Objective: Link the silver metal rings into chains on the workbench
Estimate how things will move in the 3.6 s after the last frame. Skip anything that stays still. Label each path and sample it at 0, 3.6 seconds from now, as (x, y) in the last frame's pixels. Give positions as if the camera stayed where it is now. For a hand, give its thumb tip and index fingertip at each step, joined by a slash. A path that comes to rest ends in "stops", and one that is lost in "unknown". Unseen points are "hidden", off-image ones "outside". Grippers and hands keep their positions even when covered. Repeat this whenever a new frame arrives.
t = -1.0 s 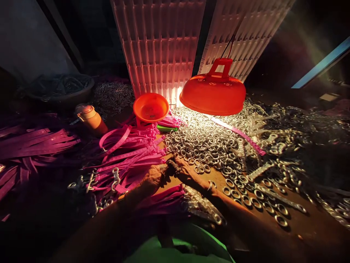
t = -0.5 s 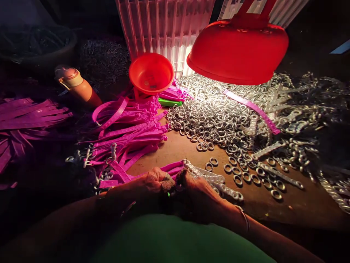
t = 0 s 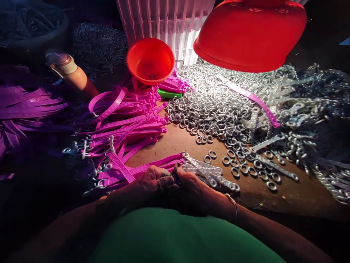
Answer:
small silver metal link piece: (172, 176) (176, 130)
left hand: (178, 181)/(169, 192) (182, 131)/(177, 135)
right hand: (174, 184)/(177, 186) (201, 112)/(194, 113)

